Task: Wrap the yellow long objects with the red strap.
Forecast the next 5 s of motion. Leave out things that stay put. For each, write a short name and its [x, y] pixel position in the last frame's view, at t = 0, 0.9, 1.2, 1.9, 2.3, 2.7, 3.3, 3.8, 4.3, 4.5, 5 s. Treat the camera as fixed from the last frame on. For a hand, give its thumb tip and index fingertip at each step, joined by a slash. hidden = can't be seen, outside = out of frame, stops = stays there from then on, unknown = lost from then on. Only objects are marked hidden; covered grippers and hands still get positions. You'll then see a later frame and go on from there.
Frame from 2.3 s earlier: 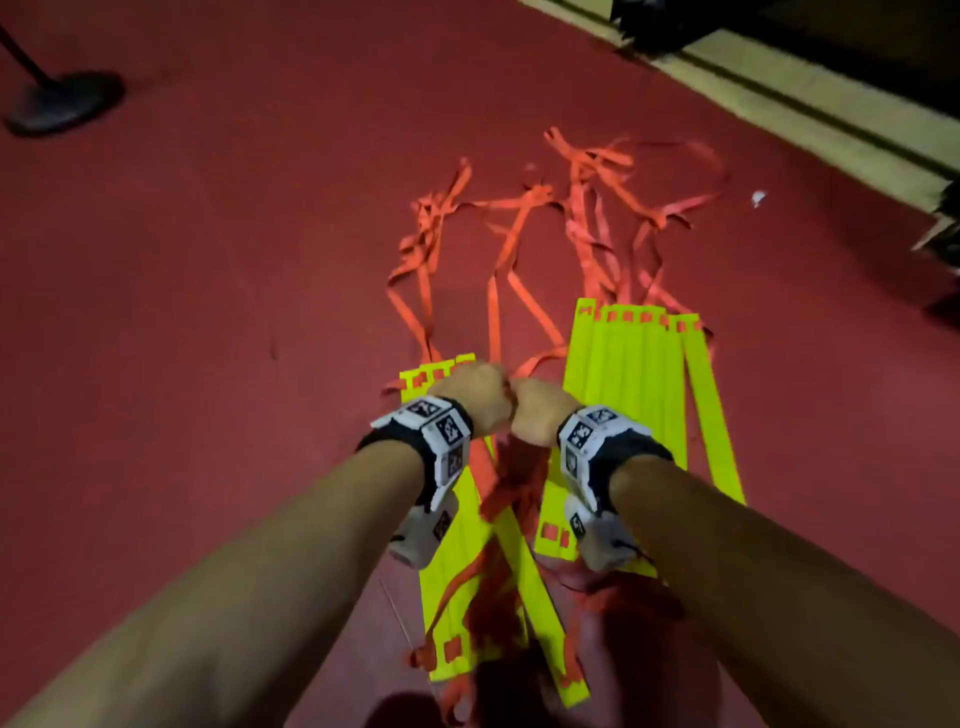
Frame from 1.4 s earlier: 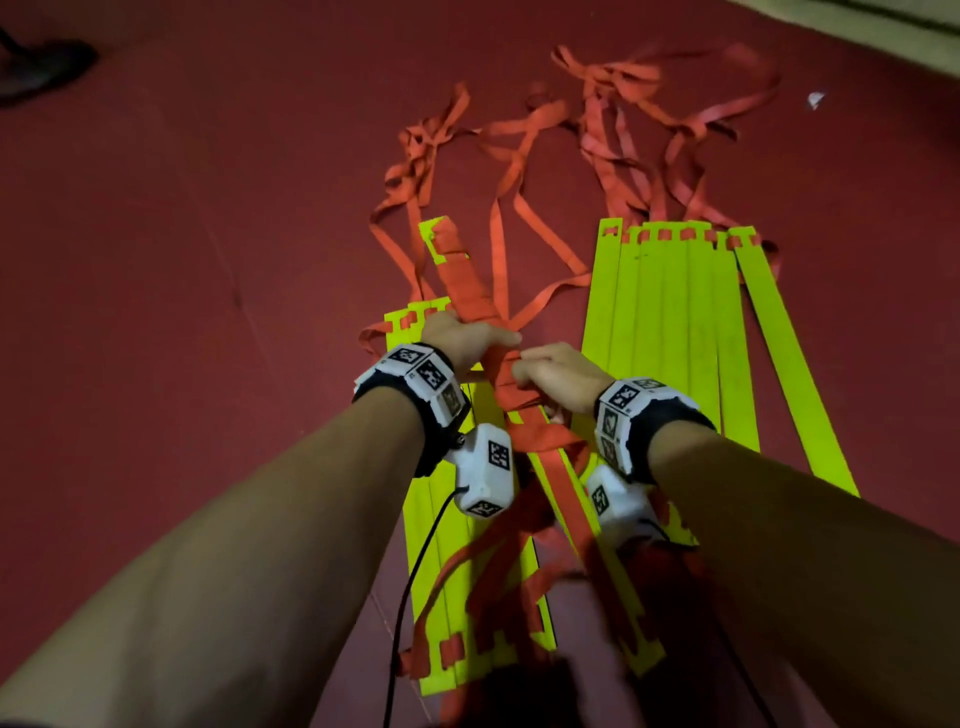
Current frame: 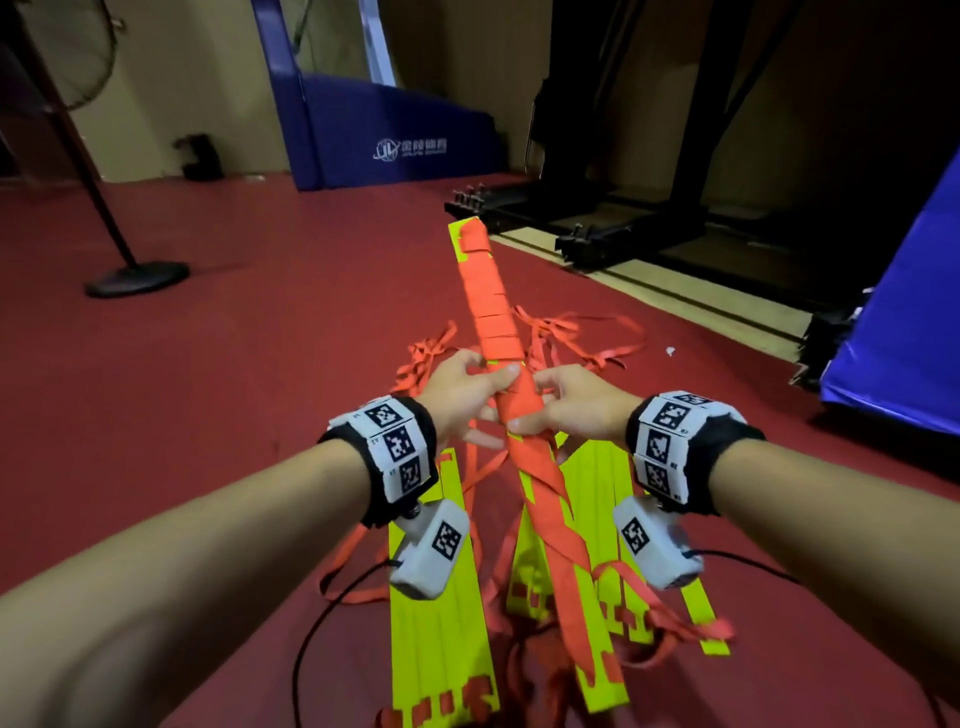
bundle of yellow slats: [522, 413] [488, 441] [482, 424] [488, 425] [478, 431] [474, 433] [434, 409] [470, 441] [489, 450] [479, 439] [471, 455]
red strap: [510, 375] [478, 405] [472, 399] [479, 395] [472, 405] [462, 412] [473, 432] [468, 438] [487, 429] [492, 424] [494, 415]
left hand: [518, 369]/[500, 372] [501, 386]/[484, 401] [495, 380]/[486, 386] [464, 364]/[482, 365] [467, 357]/[474, 366] [435, 366]/[432, 372] [438, 357]/[428, 354] [462, 366]/[467, 399] [481, 374]/[479, 378] [488, 372]/[485, 375] [496, 377]/[501, 401]
right hand: [511, 429]/[515, 418] [495, 457]/[514, 428] [486, 431]/[492, 429] [499, 435]/[502, 411] [496, 426]/[496, 393] [473, 496]/[493, 464] [509, 463]/[570, 469] [479, 457]/[485, 441] [499, 435]/[519, 448] [498, 427]/[517, 436] [525, 407]/[534, 411]

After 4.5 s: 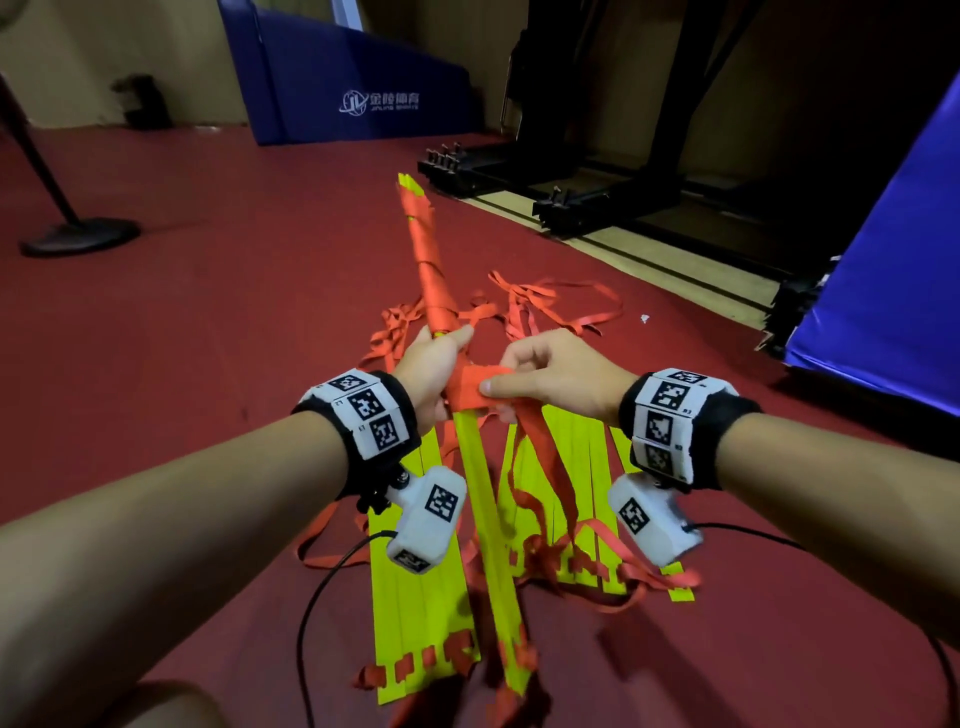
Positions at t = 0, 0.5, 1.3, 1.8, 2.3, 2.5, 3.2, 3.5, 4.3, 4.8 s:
bundle of yellow slats: [462, 402] [455, 417] [466, 412] [476, 419] [466, 413] [475, 415] [480, 368] [483, 355] [477, 364] [485, 354]
red strap: [477, 384] [479, 376] [492, 372] [497, 381] [500, 376] [504, 372] [495, 317] stops
left hand: [472, 333]/[468, 337] [479, 339]/[485, 363] [491, 347]/[483, 358] [481, 323]/[485, 357] [486, 343]/[491, 371] [490, 344]/[498, 364] [475, 317]/[477, 346] [496, 326]/[508, 346] [473, 321]/[488, 326] [492, 354]/[485, 334]
right hand: [483, 387]/[502, 397] [511, 368]/[519, 371] [483, 380]/[497, 374] [495, 402]/[511, 400] [525, 385]/[520, 406] [532, 379]/[514, 387] [509, 324]/[502, 327] [510, 329]/[493, 323] [502, 344]/[504, 347] [509, 347]/[507, 347]

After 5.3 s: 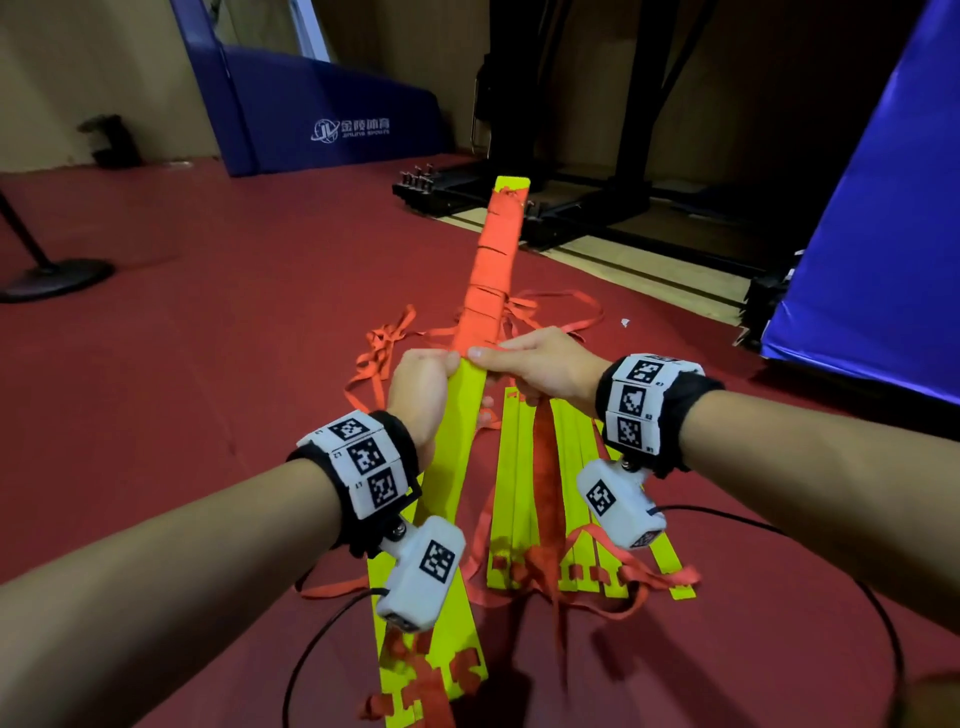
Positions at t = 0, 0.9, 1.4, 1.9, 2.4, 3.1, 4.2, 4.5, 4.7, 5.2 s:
bundle of yellow slats: [468, 378] [474, 381] [472, 369] [477, 384] [477, 386] [484, 399] [475, 393] [485, 375] [478, 381] [481, 389]
red strap: [478, 330] [486, 344] [478, 330] [478, 342] [469, 354] [478, 357] [469, 366] [481, 358] [474, 366] [478, 367]
left hand: [458, 361]/[476, 369] [471, 368]/[474, 368] [479, 368]/[472, 347] [471, 370]/[490, 361] [505, 395]/[488, 378] [485, 390]/[495, 369] [487, 409]/[480, 376] [507, 394]/[473, 341] [530, 416]/[493, 373] [491, 417]/[487, 375]
right hand: [469, 351]/[491, 382] [497, 361]/[500, 366] [485, 341]/[488, 356] [486, 357]/[501, 371] [482, 369]/[484, 368] [499, 381]/[508, 387] [484, 387]/[489, 377] [486, 374]/[501, 371] [482, 390]/[490, 379] [500, 397]/[507, 385]

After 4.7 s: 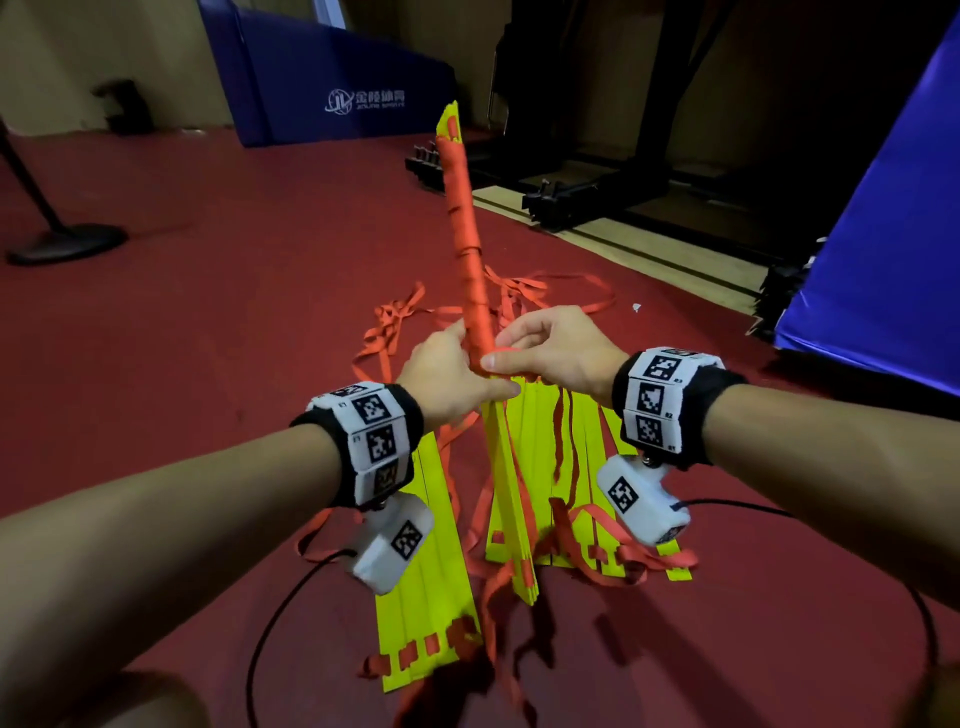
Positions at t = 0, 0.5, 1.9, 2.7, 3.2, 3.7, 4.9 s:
bundle of yellow slats: [485, 353] [488, 362] [497, 326] [477, 308] [454, 280] [458, 319] [481, 372]
red strap: [482, 338] [485, 339] [498, 311] [484, 331] [475, 335] [465, 334] [478, 361]
left hand: [536, 390]/[501, 346] [496, 389]/[494, 348] [517, 355]/[479, 289] [497, 389]/[506, 329] [478, 324]/[471, 313] [506, 328]/[479, 339] [480, 357]/[492, 342]
right hand: [488, 363]/[497, 352] [506, 370]/[514, 359] [492, 332]/[513, 335] [494, 371]/[497, 363] [507, 368]/[501, 361] [491, 371]/[496, 380] [502, 380]/[520, 387]

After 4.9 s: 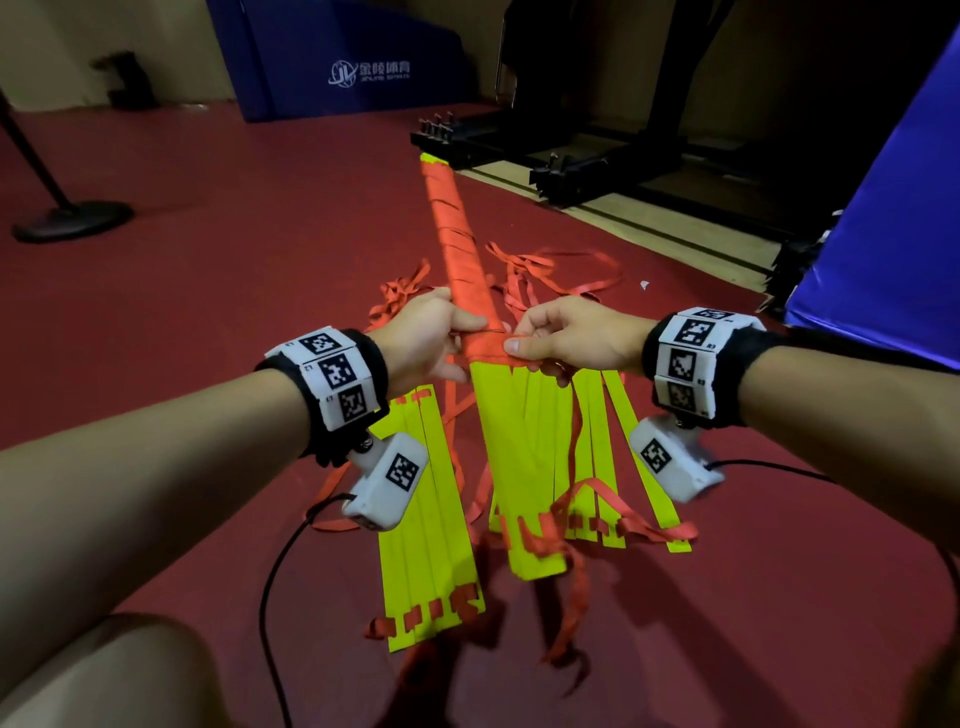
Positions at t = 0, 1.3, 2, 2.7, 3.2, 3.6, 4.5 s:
bundle of yellow slats: [483, 342] [495, 329] [495, 322] [481, 294] [483, 261] [476, 287] [444, 290]
red strap: [480, 330] [489, 310] [495, 312] [484, 304] [491, 291] [481, 302] [465, 331]
left hand: [482, 327]/[494, 312] [510, 342]/[496, 303] [525, 372]/[473, 269] [491, 347]/[499, 297] [495, 295]/[485, 290] [506, 316]/[493, 316] [473, 320]/[464, 289]
right hand: [503, 349]/[522, 357] [518, 329]/[516, 329] [507, 335]/[508, 332] [493, 326]/[503, 327] [497, 334]/[517, 340] [499, 351]/[498, 347] [522, 478]/[547, 449]

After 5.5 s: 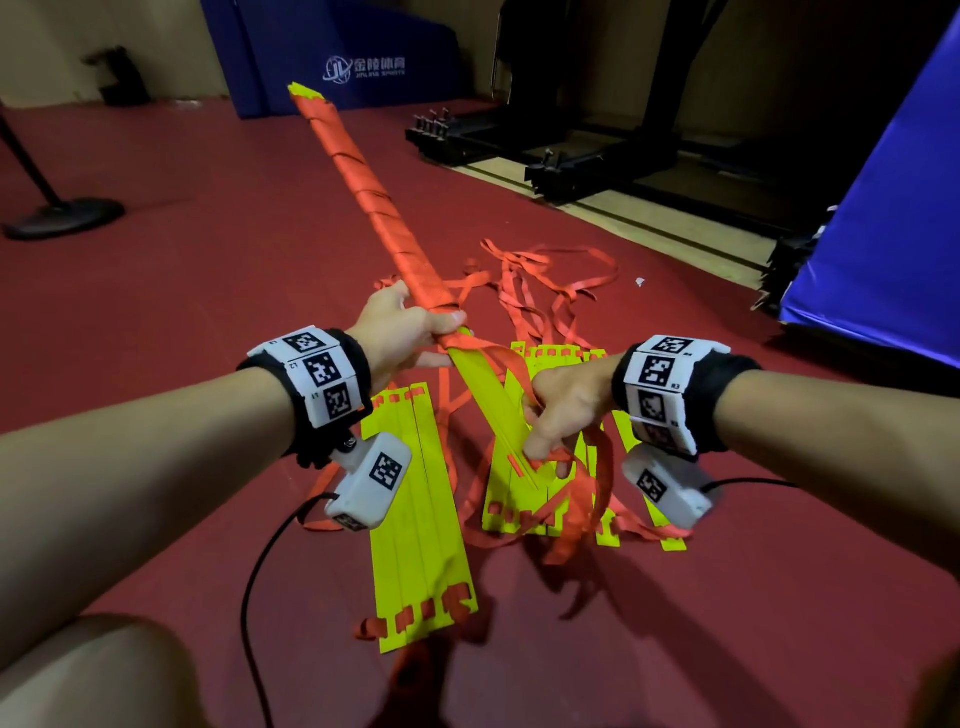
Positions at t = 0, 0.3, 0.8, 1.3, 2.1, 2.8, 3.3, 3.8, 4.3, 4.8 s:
bundle of yellow slats: [435, 300] [435, 299] [455, 325] [461, 334] [456, 338] [460, 340] [454, 324] [454, 323] [460, 321] [460, 329]
red strap: [458, 333] [454, 338] [460, 337] [462, 334] [453, 333] [460, 337] [459, 330] [466, 343] [469, 339] [470, 352]
left hand: [462, 321]/[453, 303] [463, 331]/[453, 312] [475, 354]/[477, 335] [479, 357]/[484, 332] [476, 346]/[475, 326] [483, 330]/[475, 322] [465, 321]/[466, 314] [475, 311]/[472, 311] [473, 327]/[479, 309] [467, 343]/[477, 329]
right hand: [541, 454]/[554, 445] [563, 475]/[546, 455] [508, 396]/[507, 397] [475, 389]/[495, 390] [484, 342]/[479, 344] [498, 349]/[483, 351] [484, 338]/[477, 337] [478, 355]/[462, 331] [487, 334]/[491, 326] [481, 368]/[489, 354]

